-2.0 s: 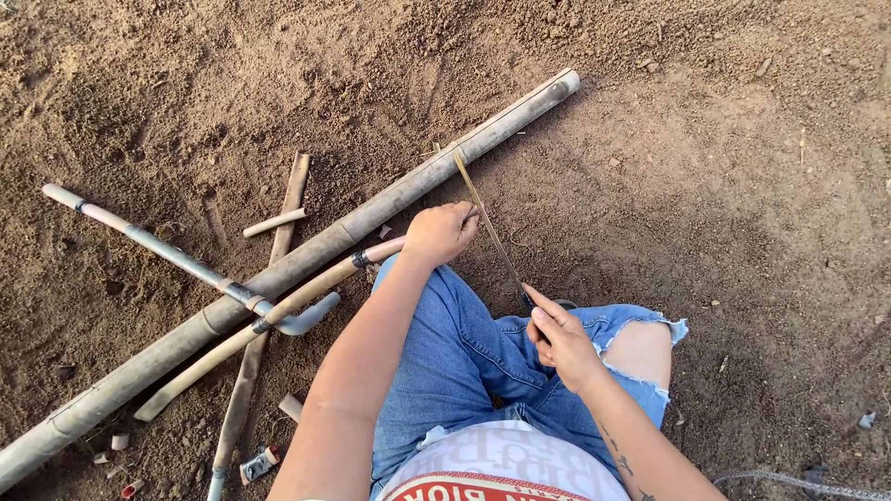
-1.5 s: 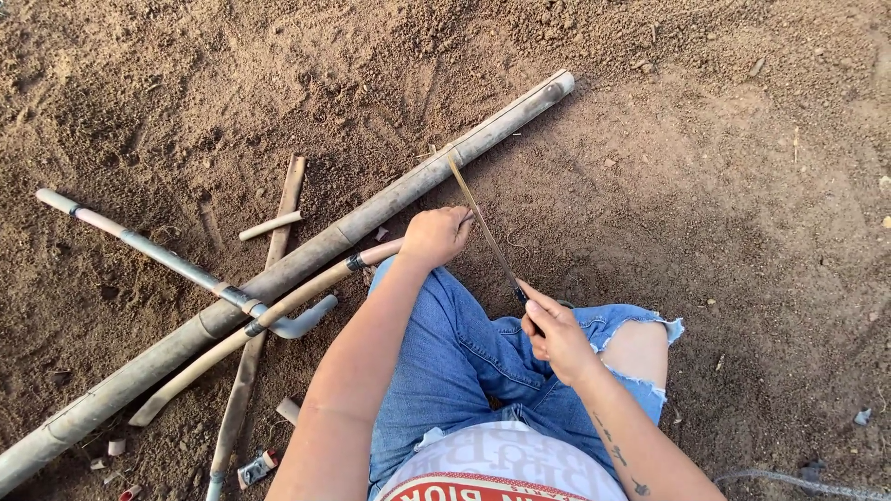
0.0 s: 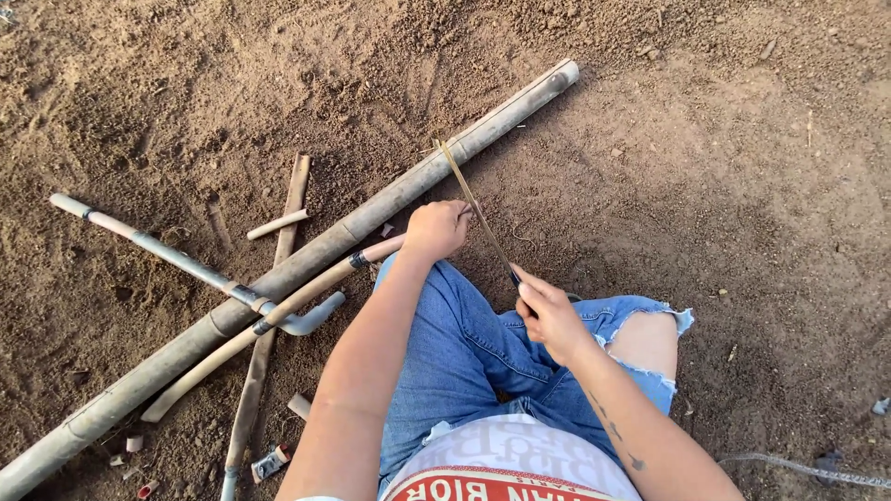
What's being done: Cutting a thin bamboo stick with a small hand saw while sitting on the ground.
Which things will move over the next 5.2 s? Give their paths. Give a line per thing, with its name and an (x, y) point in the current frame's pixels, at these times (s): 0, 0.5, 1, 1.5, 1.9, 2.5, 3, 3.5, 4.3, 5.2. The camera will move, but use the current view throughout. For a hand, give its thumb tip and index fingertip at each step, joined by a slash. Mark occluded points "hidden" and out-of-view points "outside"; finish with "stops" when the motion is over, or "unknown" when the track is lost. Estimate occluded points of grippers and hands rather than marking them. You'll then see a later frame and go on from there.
small hand saw with black handle: (483, 223) (478, 216) (470, 203) (471, 203) (492, 241) (502, 234) (548, 193) (506, 244) (499, 223) (485, 224)
right hand: (522, 285)/(513, 264) (513, 275)/(503, 255) (506, 257)/(496, 239) (507, 256)/(497, 239) (533, 305)/(523, 285) (545, 305)/(535, 287) (547, 266)/(553, 242) (508, 282)/(507, 260) (521, 291)/(518, 269) (521, 300)/(512, 257)

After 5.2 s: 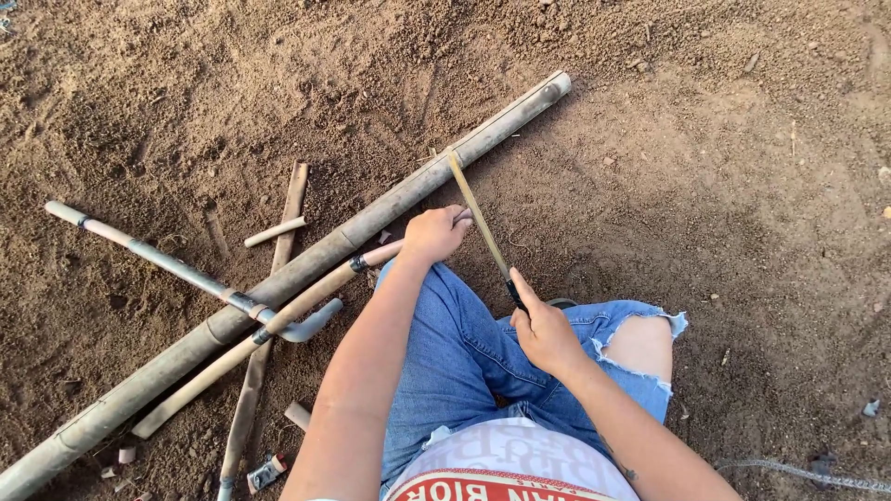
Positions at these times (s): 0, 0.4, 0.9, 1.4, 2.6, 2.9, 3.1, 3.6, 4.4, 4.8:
small hand saw with black handle: (487, 235) (486, 240) (482, 244) (483, 240) (474, 225) (486, 245) (475, 221) (486, 241) (487, 250) (493, 249)
left hand: (465, 226)/(464, 218) (461, 222)/(454, 221) (455, 222)/(446, 226) (454, 223)/(449, 223) (456, 227)/(452, 229) stops
right hand: (522, 310)/(514, 268) (528, 324)/(514, 280) (523, 325)/(511, 273) (523, 318)/(510, 264) (511, 293)/(500, 247) (524, 321)/(517, 275) (514, 296)/(504, 249) (519, 314)/(521, 268) (517, 317)/(519, 284) (531, 318)/(528, 278)

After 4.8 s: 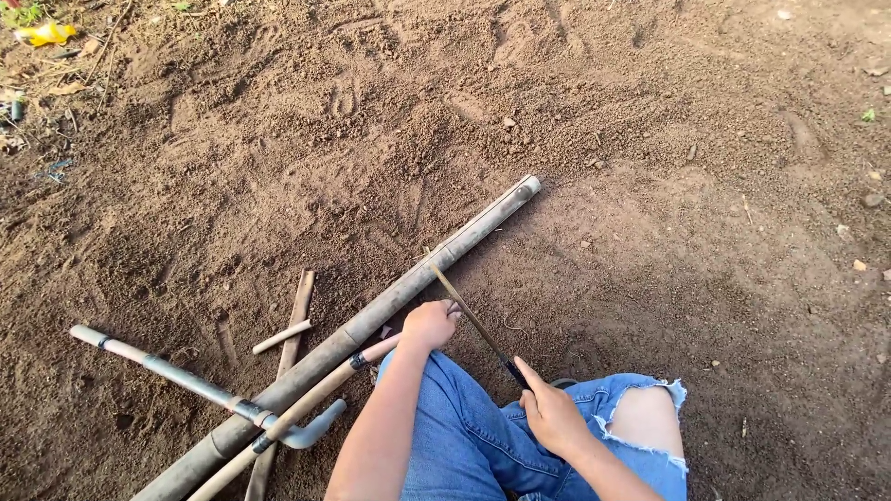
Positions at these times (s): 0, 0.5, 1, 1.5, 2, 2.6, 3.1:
small hand saw with black handle: (483, 333) (481, 328) (483, 330) (482, 329) (475, 320) stops

